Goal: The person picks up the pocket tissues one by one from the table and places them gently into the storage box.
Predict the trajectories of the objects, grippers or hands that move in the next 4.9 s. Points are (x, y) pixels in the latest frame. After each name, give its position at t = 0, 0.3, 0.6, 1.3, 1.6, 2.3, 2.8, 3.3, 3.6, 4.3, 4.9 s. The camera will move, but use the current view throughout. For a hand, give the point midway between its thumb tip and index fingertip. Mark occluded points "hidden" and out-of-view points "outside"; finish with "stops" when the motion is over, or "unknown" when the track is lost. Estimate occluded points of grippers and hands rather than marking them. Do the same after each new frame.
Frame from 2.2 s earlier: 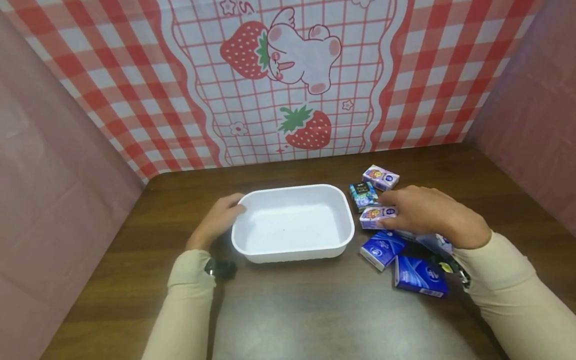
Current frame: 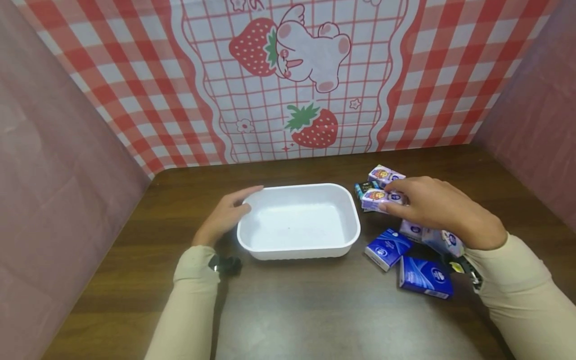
purple cartoon pocket tissue pack: (382, 200) (381, 199) (378, 197) (369, 189) (365, 190) (354, 194) (343, 198) (331, 206) (326, 210) (318, 219) (314, 225)
right hand: (386, 201) (385, 200) (382, 198) (374, 189) (368, 193) (357, 196) (348, 199) (335, 207) (331, 211) (323, 220) (319, 225)

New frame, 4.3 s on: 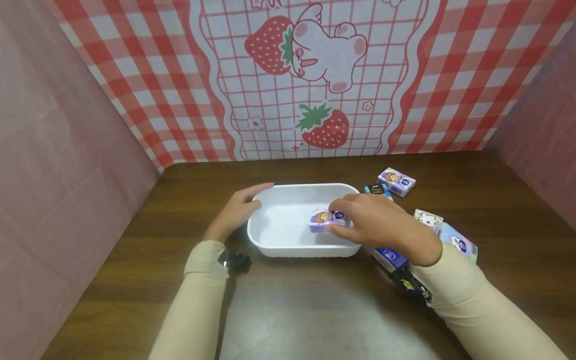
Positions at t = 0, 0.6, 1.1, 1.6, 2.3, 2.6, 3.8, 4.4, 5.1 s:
purple cartoon pocket tissue pack: (328, 220) (324, 226) (321, 232) (319, 232) (318, 234) (317, 235) (319, 239) stops
white plastic storage box: (309, 220) (318, 221) (323, 222) stops
left hand: (274, 193) (283, 194) (287, 194) stops
right hand: (333, 221) (329, 226) (324, 231) (323, 232) (321, 232) (321, 233) (321, 232) (322, 231) (331, 227)

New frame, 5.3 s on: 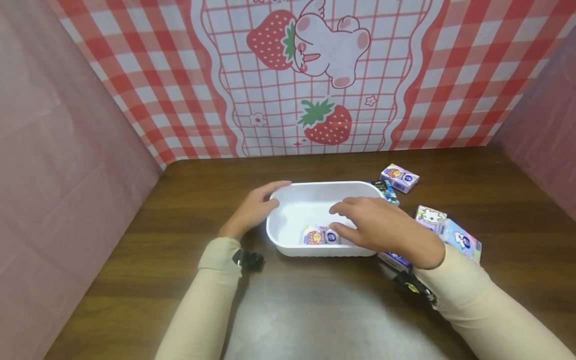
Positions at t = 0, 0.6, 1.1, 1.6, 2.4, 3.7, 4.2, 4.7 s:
right hand: (337, 222) (347, 219) (356, 220) (361, 217) (372, 217) (384, 222) (385, 224) (390, 228)

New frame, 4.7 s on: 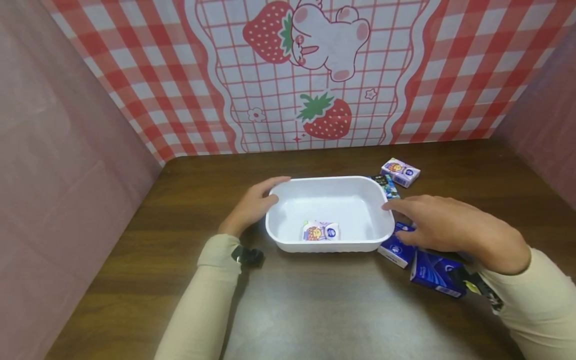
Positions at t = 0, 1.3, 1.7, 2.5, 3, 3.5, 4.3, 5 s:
right hand: (390, 224) (380, 232) (379, 236) (380, 238) (380, 239) (381, 235) (383, 232) (386, 232)

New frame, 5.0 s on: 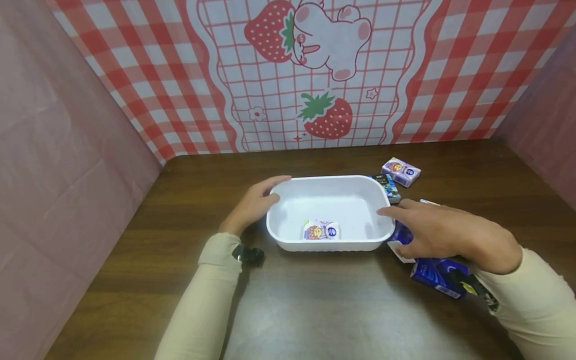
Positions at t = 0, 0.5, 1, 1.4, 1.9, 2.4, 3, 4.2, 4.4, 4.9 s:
dark blue pocket tissue pack: (402, 240) (403, 240) (405, 239) (406, 239) (407, 238) (407, 234) (404, 228) (399, 214) (397, 212) (393, 210)
right hand: (386, 232) (387, 230) (390, 231) (391, 229) (392, 227) (392, 222) (389, 217) (388, 206) stops

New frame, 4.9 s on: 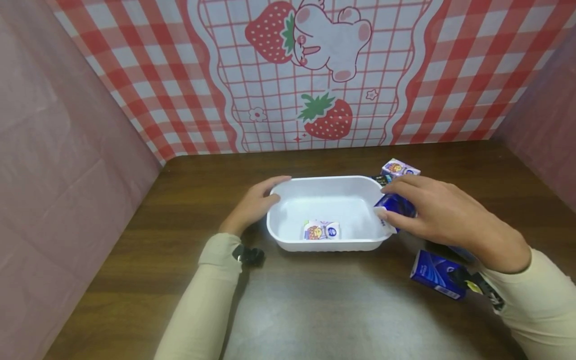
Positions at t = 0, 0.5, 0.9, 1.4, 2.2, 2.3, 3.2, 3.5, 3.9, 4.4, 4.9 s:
dark blue pocket tissue pack: (393, 211) (388, 209) (382, 208) (376, 207) (370, 212) (369, 213) (364, 220) (363, 222) (356, 222) stops
right hand: (385, 206) (381, 208) (375, 209) (370, 214) (365, 219) stops

